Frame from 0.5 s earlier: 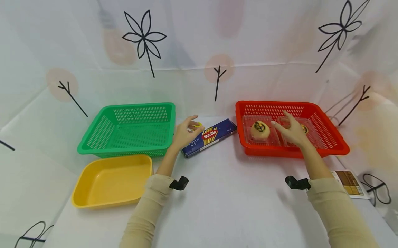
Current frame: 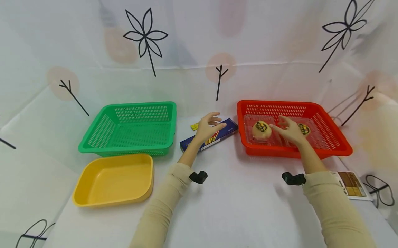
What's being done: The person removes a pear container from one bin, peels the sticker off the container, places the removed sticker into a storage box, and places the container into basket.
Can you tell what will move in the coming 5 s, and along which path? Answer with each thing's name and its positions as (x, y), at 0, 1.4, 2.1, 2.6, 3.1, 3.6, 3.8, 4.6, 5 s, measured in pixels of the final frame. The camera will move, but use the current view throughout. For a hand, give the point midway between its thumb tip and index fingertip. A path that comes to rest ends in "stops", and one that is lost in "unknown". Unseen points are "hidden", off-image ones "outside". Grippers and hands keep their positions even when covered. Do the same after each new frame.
clear plastic container with pear: (261, 131) (261, 131) (262, 130) (261, 130) (262, 129) (263, 126) (267, 125) (273, 121) (269, 124)
round black and yellow sticker: (261, 126) (261, 126) (263, 127) (262, 127) (263, 126) (266, 121) (270, 119) (274, 115) (268, 115)
left hand: (229, 119) (267, 120) (273, 125) (273, 126) (270, 126) (271, 122) (271, 121) (271, 122) (264, 123)
right hand: (283, 119) (279, 122) (280, 125) (281, 126) (280, 126) (283, 121) (287, 119) (297, 116) (295, 119)

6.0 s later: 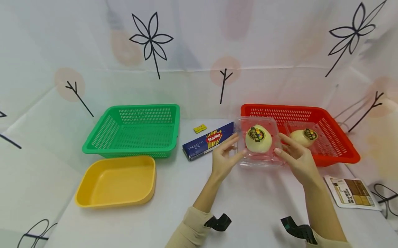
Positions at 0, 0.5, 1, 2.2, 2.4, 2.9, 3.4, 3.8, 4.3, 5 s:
clear plastic container with pear: (258, 141) (243, 148) (230, 156) (217, 176) stops
round black and yellow sticker: (256, 134) (241, 141) (227, 151) (214, 171) (213, 172) stops
left hand: (248, 145) (232, 153) (218, 163) (207, 183) (207, 183) (207, 182) (208, 183) (208, 182) (208, 182) (208, 167)
right hand: (284, 141) (268, 150) (253, 160) (237, 180) (236, 181) (237, 181) (238, 180) (237, 171) (236, 164) (236, 164)

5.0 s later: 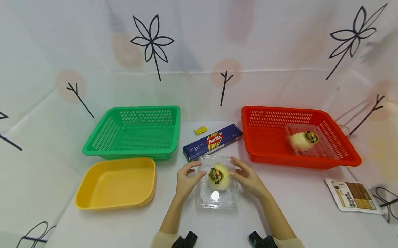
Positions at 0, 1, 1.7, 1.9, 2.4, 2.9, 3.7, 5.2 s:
left hand: (209, 169) (219, 167) stops

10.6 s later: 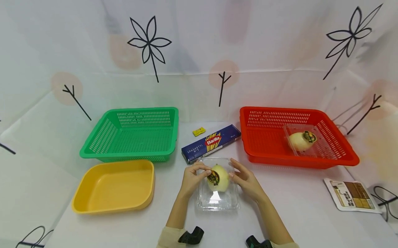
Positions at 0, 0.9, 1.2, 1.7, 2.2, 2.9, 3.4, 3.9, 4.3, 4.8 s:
round black and yellow sticker: (213, 177) (212, 175) (212, 175) (209, 176) (182, 183) (126, 184) (114, 184) stops
left hand: (216, 171) (214, 169) (214, 169) (211, 172) (184, 179) (124, 184) (113, 184) stops

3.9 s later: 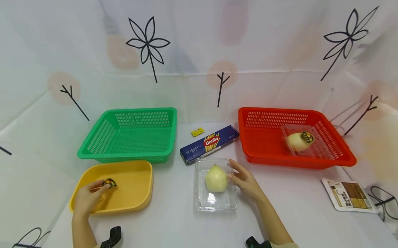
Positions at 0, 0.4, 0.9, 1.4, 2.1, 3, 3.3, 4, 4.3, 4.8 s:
left hand: (110, 185) (112, 183) (112, 185) (107, 180) (131, 172) (194, 170) (204, 172) (208, 177) (207, 177) (205, 180)
right hand: (235, 169) (235, 169) (235, 169) (235, 169) (235, 169) (236, 170) (236, 170) (235, 170) (236, 173) (235, 180)

